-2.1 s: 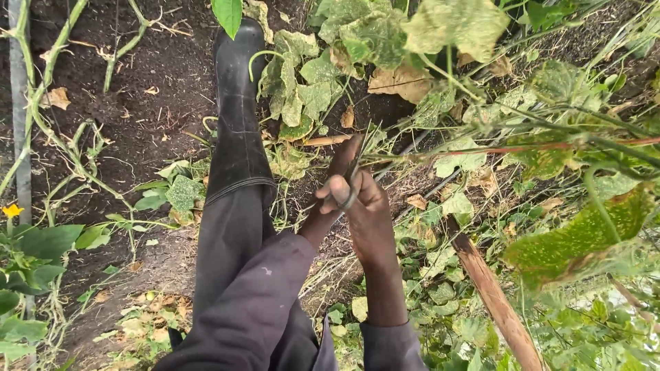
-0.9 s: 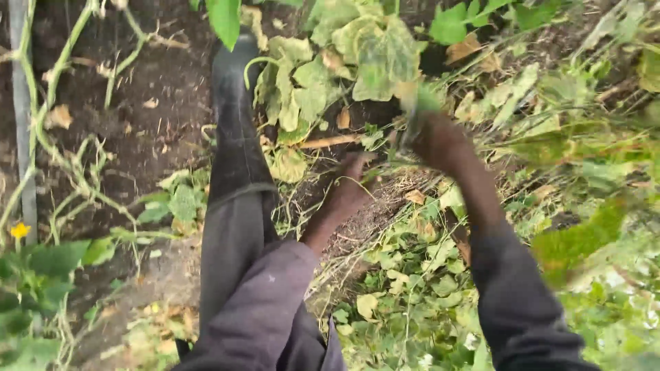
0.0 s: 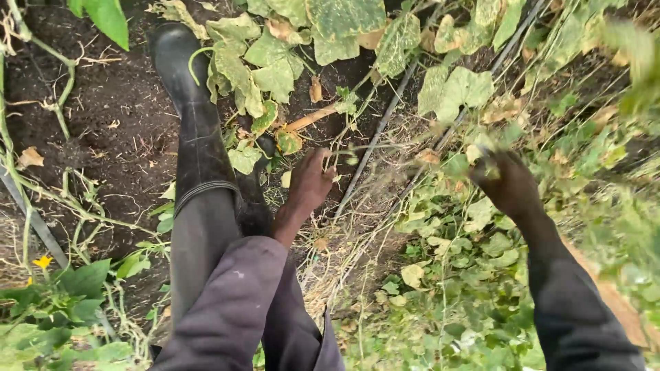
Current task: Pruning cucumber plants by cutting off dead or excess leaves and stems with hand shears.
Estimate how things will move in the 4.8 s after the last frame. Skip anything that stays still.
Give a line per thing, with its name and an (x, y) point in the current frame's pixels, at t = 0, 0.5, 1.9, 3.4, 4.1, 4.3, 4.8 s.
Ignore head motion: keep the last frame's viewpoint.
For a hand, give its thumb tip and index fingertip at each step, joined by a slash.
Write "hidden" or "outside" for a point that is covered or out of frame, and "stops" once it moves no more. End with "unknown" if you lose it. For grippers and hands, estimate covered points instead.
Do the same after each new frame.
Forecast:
metal hand shears: (483, 163) (439, 82) (434, 109) (355, 125) (355, 128) (356, 142) (354, 124)
long pale green cucumber vine: (361, 108) (361, 108) (380, 81) (362, 73) (366, 73) (361, 71) (360, 78)
left hand: (334, 172)/(331, 159) (348, 170)/(338, 153) (370, 133)/(373, 110) (336, 103)/(344, 122) (336, 106)/(340, 115) (334, 105)/(342, 121) (332, 109)/(340, 122)
right hand: (470, 173)/(481, 154) (428, 88)/(430, 89) (420, 134)/(434, 118) (361, 111)/(344, 132) (350, 128)/(358, 137) (345, 151)/(347, 150) (367, 120)/(352, 137)

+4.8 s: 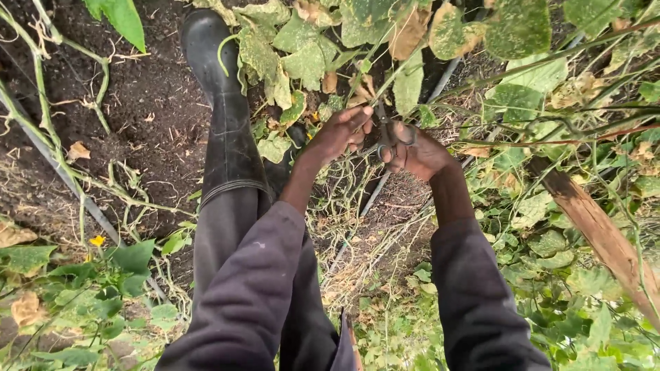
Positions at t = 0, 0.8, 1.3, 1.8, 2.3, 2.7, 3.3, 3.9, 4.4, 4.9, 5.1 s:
metal hand shears: (386, 129) (378, 140) (367, 141) (390, 139) (402, 165) (423, 186) (375, 165) (377, 148) (415, 108) (419, 76) (425, 83)
long pale green cucumber vine: (397, 74) (387, 76) (387, 82) (385, 98) (388, 99) (400, 90) (395, 86) (409, 86) (411, 74) (407, 72) (406, 69)
left hand: (361, 113)/(371, 126) (349, 117)/(360, 126) (352, 126)/(345, 122) (352, 151)/(350, 143) (347, 153)/(350, 146) (359, 148)/(361, 131) (368, 133)/(365, 132) (377, 146)/(378, 135) (378, 127)/(372, 124) (377, 124)/(377, 120) (378, 122)/(380, 120)
right hand: (400, 126)/(383, 142) (389, 131)/(375, 144) (353, 150)/(368, 159) (389, 139)/(399, 142) (390, 176)/(394, 172) (407, 191)/(408, 173) (385, 164)/(364, 172) (393, 138)/(381, 141) (426, 98)/(406, 107) (427, 72)/(408, 87) (427, 69)/(415, 87)

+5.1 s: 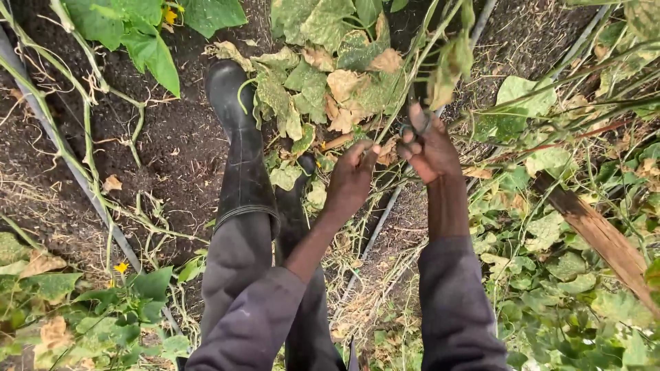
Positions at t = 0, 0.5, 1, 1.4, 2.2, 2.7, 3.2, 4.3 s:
metal hand shears: (418, 115) (425, 108) (409, 117) (412, 157) (403, 76) (428, 34) (383, 106) (342, 208)
long pale green cucumber vine: (400, 105) (403, 103) (407, 101) (407, 104) (450, 55) (473, 28) (472, 78) (462, 9)
left hand: (378, 149)/(380, 147) (379, 147)/(382, 148) (377, 148)/(379, 148) (387, 146)/(377, 144) (416, 179)/(410, 143) (420, 201)/(418, 151) (425, 199)/(420, 170) (425, 167)/(422, 155)
right hand: (418, 104)/(410, 119) (460, 97)/(424, 114) (412, 98)/(404, 101) (408, 145)/(409, 140) (388, 74)/(393, 88) (417, 19)/(429, 50) (382, 89)/(375, 101) (320, 239)/(344, 253)

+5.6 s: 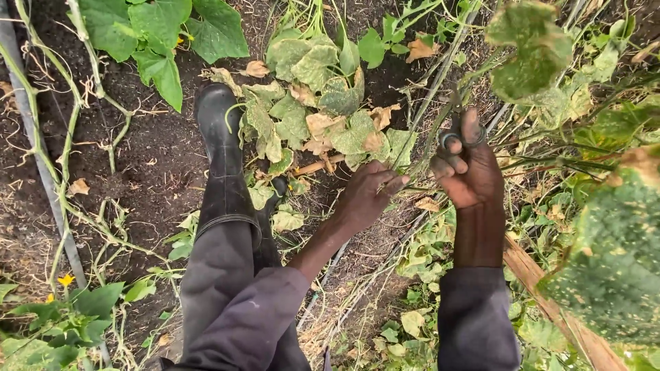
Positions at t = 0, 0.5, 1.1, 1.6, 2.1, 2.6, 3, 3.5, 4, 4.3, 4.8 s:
metal hand shears: (454, 129) (382, 186) (483, 98) (504, 67) (496, 56) (484, 59) (439, 126) (512, 55) (384, 134) (403, 79) (421, 23)
long green cucumber vine: (438, 124) (450, 102) (449, 116) (452, 117) (451, 109) (445, 102) (473, 88) (430, 81) (446, 82) (474, 156) (406, 176)
round speckled cucumber leaf: (529, 52) (441, 39) outside stops
left hand: (398, 179)/(397, 187) (406, 187)/(400, 191) (396, 178)/(396, 183) (399, 176)/(395, 175) (400, 172)/(394, 170) (396, 173)/(393, 182) (395, 172)/(396, 178) (377, 160)/(382, 171) (407, 184)/(411, 156) (411, 244)/(429, 219) (434, 256)/(441, 213)
right hand: (478, 109)/(455, 123) (371, 201)/(369, 187) (491, 74)/(464, 102) (513, 33)/(493, 69) (510, 34)/(495, 72) (494, 43)/(477, 65) (439, 107)/(422, 120) (497, 44)/(513, 56) (359, 132)/(379, 133) (381, 79)/(396, 90) outside

